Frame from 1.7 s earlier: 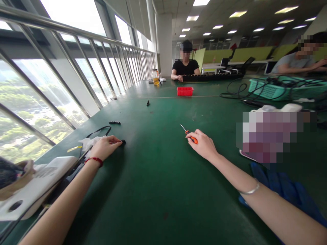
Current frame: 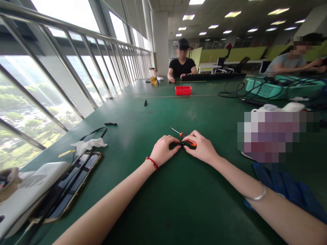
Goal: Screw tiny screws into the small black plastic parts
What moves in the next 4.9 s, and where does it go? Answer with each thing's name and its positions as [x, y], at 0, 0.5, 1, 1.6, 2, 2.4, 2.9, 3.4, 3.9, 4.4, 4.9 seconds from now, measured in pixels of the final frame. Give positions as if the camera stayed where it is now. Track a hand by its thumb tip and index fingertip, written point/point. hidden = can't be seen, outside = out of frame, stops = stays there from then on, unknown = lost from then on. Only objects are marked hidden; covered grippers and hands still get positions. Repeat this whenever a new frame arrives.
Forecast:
orange and black screwdriver: [185, 138] [184, 139] [183, 139] [184, 140] [184, 139] [184, 140] [186, 139] [186, 137] [185, 137] [185, 141] [198, 132]
right hand: [185, 146]/[183, 142] [184, 147]/[182, 145] [183, 146]/[181, 144] [183, 147]/[181, 145] [185, 146]/[183, 145] [185, 147]/[183, 146] [185, 146]/[184, 144] [185, 145]/[183, 143] [185, 145]/[182, 143] [183, 147]/[182, 145] [194, 131]/[195, 133]

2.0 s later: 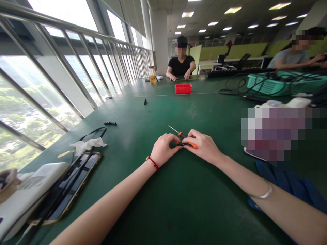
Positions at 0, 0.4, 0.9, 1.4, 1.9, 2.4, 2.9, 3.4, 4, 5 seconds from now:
orange and black screwdriver: [184, 137] [185, 139] [187, 137] [186, 136] [186, 136] [186, 139] [199, 130] [189, 126] stops
right hand: [186, 145]/[183, 144] [186, 146]/[184, 145] [186, 145]/[185, 143] [186, 144]/[184, 142] [186, 144]/[183, 142] [184, 145]/[183, 143] [195, 129]/[196, 131] [184, 117]/[190, 125] [185, 119]/[191, 126] [182, 119]/[190, 119]

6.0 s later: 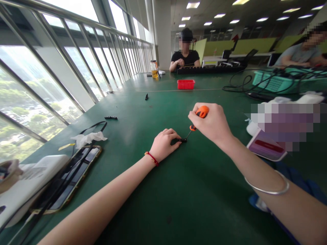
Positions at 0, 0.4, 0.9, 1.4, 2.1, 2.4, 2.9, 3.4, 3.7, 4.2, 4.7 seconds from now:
orange and black screwdriver: [196, 122] [196, 123] [196, 123] [195, 121] [200, 118] [193, 134] [193, 136] [192, 138] [191, 140] [193, 139] [194, 139]
right hand: [191, 114]/[197, 121] [193, 113]/[198, 121] [190, 113]/[197, 119] [189, 113]/[196, 115] [191, 119]/[189, 124] [187, 142]/[185, 136] [187, 140]/[187, 137] [186, 141]/[186, 139] [187, 142]/[185, 140] [186, 142]/[186, 140] [187, 141]/[188, 140]

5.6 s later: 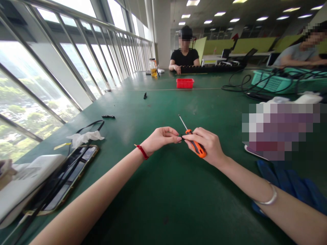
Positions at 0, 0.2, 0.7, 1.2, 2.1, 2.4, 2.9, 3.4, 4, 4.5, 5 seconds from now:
orange and black screwdriver: [193, 137] [193, 137] [202, 129] [201, 131] [195, 137] stops
thin black plastic insert: [182, 140] [183, 140] [191, 128] [190, 130] [182, 136] [182, 136] [183, 138] [183, 138] [182, 141] stops
left hand: [182, 140]/[178, 136] [183, 142]/[178, 137] [177, 142]/[179, 140] [177, 140]/[176, 142] [180, 136]/[181, 138] [179, 137]/[180, 138] [182, 137]/[180, 139] [183, 139]/[181, 139] [181, 142]/[180, 138] [183, 143]/[183, 141] [182, 143]/[181, 140]
right hand: [188, 141]/[183, 139] [187, 142]/[182, 138] [196, 133]/[194, 131] [194, 134]/[193, 133] [189, 140]/[187, 139] [189, 141]/[187, 140] [189, 141]/[187, 140] [189, 140]/[188, 139] [190, 143]/[186, 141] stops

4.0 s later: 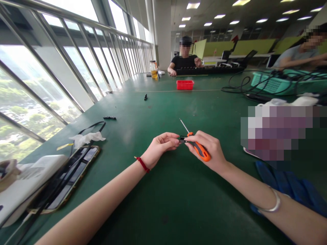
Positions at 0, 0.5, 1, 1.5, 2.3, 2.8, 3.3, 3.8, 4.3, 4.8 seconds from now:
orange and black screwdriver: [195, 141] [195, 141] [194, 141] [192, 142] [192, 143] [193, 144] [205, 128] [196, 136] [198, 136] [199, 135]
small black plastic part: [183, 137] [183, 137] [183, 137] [183, 137] [183, 137] [183, 137] [186, 139] [186, 140] [187, 140] [157, 137]
thin black plastic insert: [182, 142] [182, 142] [182, 142] [182, 145] [181, 145] [182, 145] [190, 142] hidden hidden hidden
left hand: [180, 143]/[179, 139] [182, 144]/[182, 142] [181, 144]/[181, 141] [181, 147]/[180, 143] [182, 145]/[181, 144] [180, 147]/[181, 145] [187, 144]/[188, 143] [184, 142]/[185, 141] [185, 144]/[186, 143] [158, 141]/[158, 140]
right hand: [189, 144]/[185, 142] [189, 145]/[185, 143] [189, 144]/[184, 142] [187, 147]/[184, 144] [187, 147]/[184, 144] [187, 148]/[184, 143] [200, 129]/[197, 128] [190, 142]/[189, 138] [193, 142]/[190, 139] [194, 138]/[192, 138]

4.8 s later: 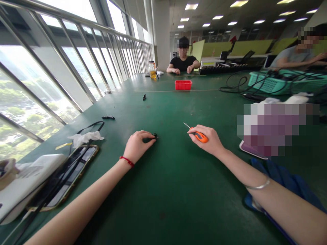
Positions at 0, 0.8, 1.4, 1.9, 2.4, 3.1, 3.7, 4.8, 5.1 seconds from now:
orange and black screwdriver: [196, 133] [193, 135] [193, 136] [193, 136] [193, 136] [199, 120] [197, 120] stops
small black plastic part: [154, 136] [122, 137] [123, 138] [124, 138] [141, 138] [166, 139] [181, 139] stops
left hand: [155, 140]/[155, 139] [121, 136]/[118, 137] [125, 137]/[120, 138] [124, 136]/[121, 137] unknown
right hand: [191, 136]/[189, 136] [188, 138]/[187, 139] [188, 139]/[186, 139] [188, 139]/[186, 139] [187, 139]/[186, 139] [194, 117]/[199, 116] [191, 111]/[199, 119] [190, 113]/[197, 121] [190, 113]/[198, 121]

